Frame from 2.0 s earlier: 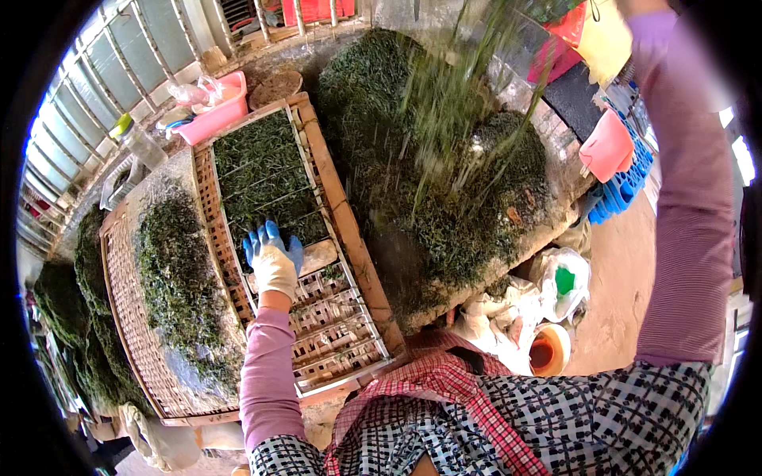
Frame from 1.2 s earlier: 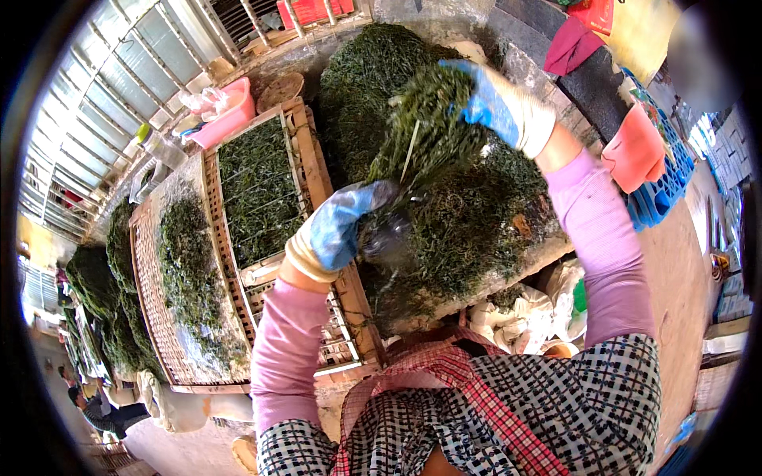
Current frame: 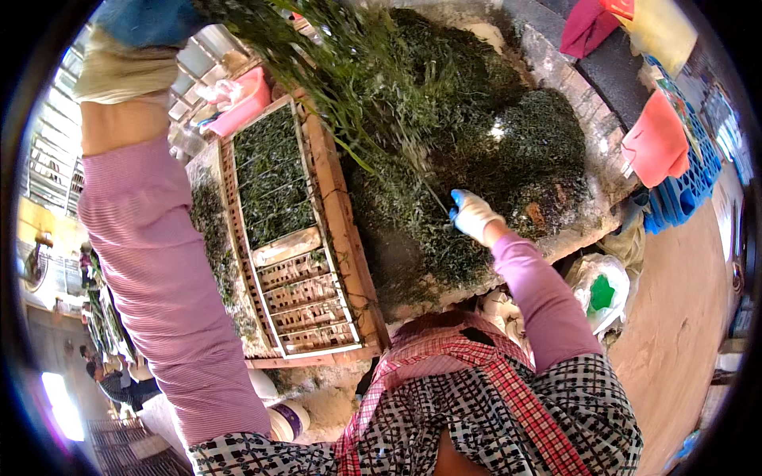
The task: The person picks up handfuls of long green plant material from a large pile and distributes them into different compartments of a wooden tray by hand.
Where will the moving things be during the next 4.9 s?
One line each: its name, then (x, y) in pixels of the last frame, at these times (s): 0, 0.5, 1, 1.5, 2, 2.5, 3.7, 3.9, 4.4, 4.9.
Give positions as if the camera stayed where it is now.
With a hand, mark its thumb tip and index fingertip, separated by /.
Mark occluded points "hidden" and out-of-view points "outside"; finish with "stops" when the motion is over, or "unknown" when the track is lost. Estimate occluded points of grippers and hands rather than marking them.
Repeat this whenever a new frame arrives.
bunch of long green plant strands: (333, 65) (390, 126) (371, 175) (312, 137) (295, 176) (332, 261) (292, 272) (307, 267) (314, 265) (298, 271)
left hand: outside (339, 70)/(362, 78) (364, 137)/(386, 135) (230, 105)/(267, 81) (271, 160)/(286, 146) (279, 271)/(277, 269) (258, 287)/(247, 274) (301, 297)/(289, 278) (301, 293)/(288, 272) (299, 296)/(286, 280)
right hand: (471, 220)/(470, 212) (373, 205)/(365, 173) (392, 134)/(365, 109) (475, 175)/(472, 172) (549, 167)/(549, 164) (353, 244)/(331, 238) (327, 265)/(330, 264) (341, 251)/(339, 249) (394, 226)/(387, 207) (311, 274)/(305, 260)

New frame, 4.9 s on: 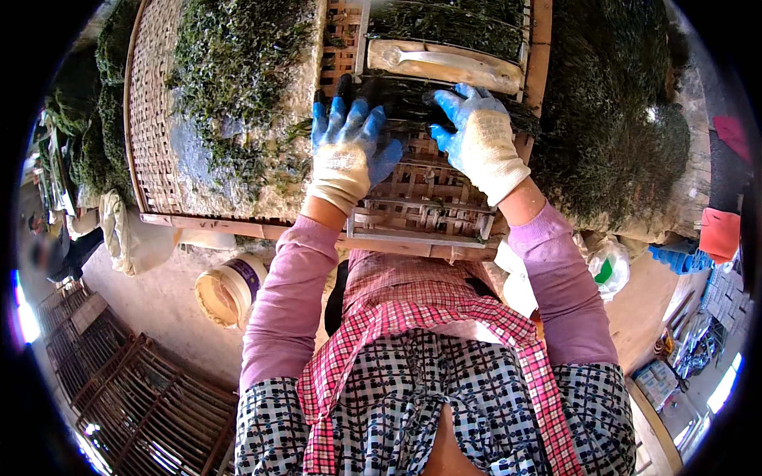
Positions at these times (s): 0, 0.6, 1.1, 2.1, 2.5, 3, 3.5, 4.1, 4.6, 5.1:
bunch of long green plant strands: (414, 105) (413, 103) (401, 102) (429, 104) (423, 102) (427, 104) (455, 109) (461, 110) (449, 129) (451, 158)
thin pale strand: hidden hidden hidden hidden hidden (452, 111) (510, 76) outside outside hidden
left hand: (395, 145)/(379, 112) (398, 143)/(381, 107) (383, 130)/(369, 102) (401, 107)/(394, 87) (402, 108)/(396, 86) (397, 107)/(391, 86) (394, 109)/(389, 88) (408, 129)/(401, 79) (410, 148)/(400, 105) (402, 163)/(403, 134)
right hand: (441, 120)/(440, 95) (451, 123)/(438, 104) (443, 112)/(431, 100) (462, 107)/(464, 80) (443, 130)/(441, 99) (469, 121)/(471, 107) (555, 77)/(538, 61) unknown

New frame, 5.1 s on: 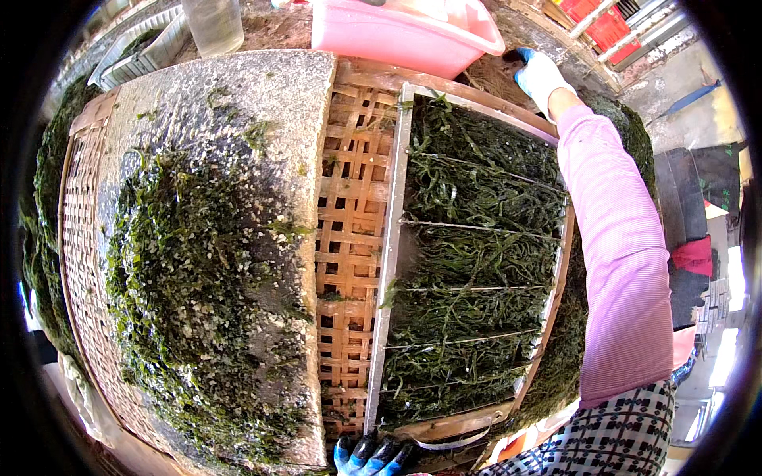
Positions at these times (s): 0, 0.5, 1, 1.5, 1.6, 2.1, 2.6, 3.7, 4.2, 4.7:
bunch of long green plant strands: (443, 459) (444, 447) (454, 444) (437, 435) (435, 436) (447, 433) (428, 457) (435, 427) (427, 427) (438, 433)
clump of short white-flecked greens: hidden hidden (236, 314) (199, 324) (179, 349) outside outside (449, 422) (438, 423) (443, 433)
left hand: (400, 460)/(399, 443) (415, 455)/(407, 435) (420, 453)/(413, 426) (421, 440)/(409, 420) (421, 440)/(410, 421) (420, 439)/(406, 419) outside/(380, 472) (387, 455)/(386, 443) (373, 454)/(372, 446) (403, 453)/(408, 445)
right hand: (512, 62)/(513, 54) (534, 72)/(537, 44) (278, 330)/(255, 289) (210, 345)/(188, 317) (196, 364)/(174, 339) outside (474, 472)/(467, 473) (480, 430)/(477, 412) (474, 430)/(470, 417) (474, 420)/(483, 403)

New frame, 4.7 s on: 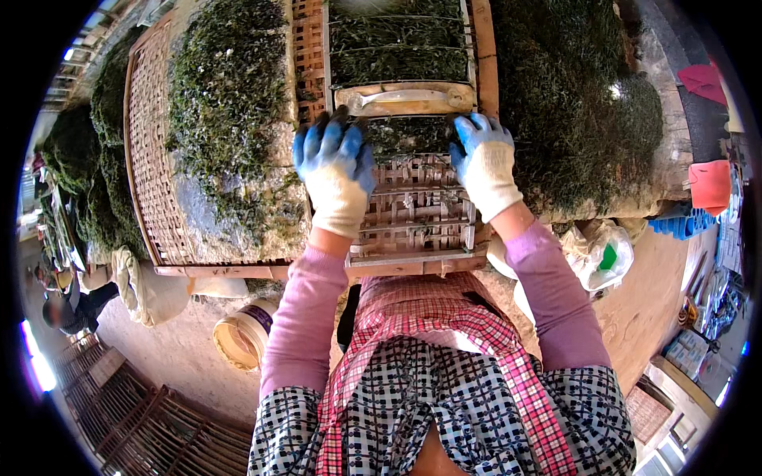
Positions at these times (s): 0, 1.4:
bunch of long green plant strands: (407, 136) (423, 128)
left hand: (367, 144)/(365, 124) (460, 169)/(459, 158)
right hand: (456, 146)/(457, 119) (359, 155)/(350, 139)

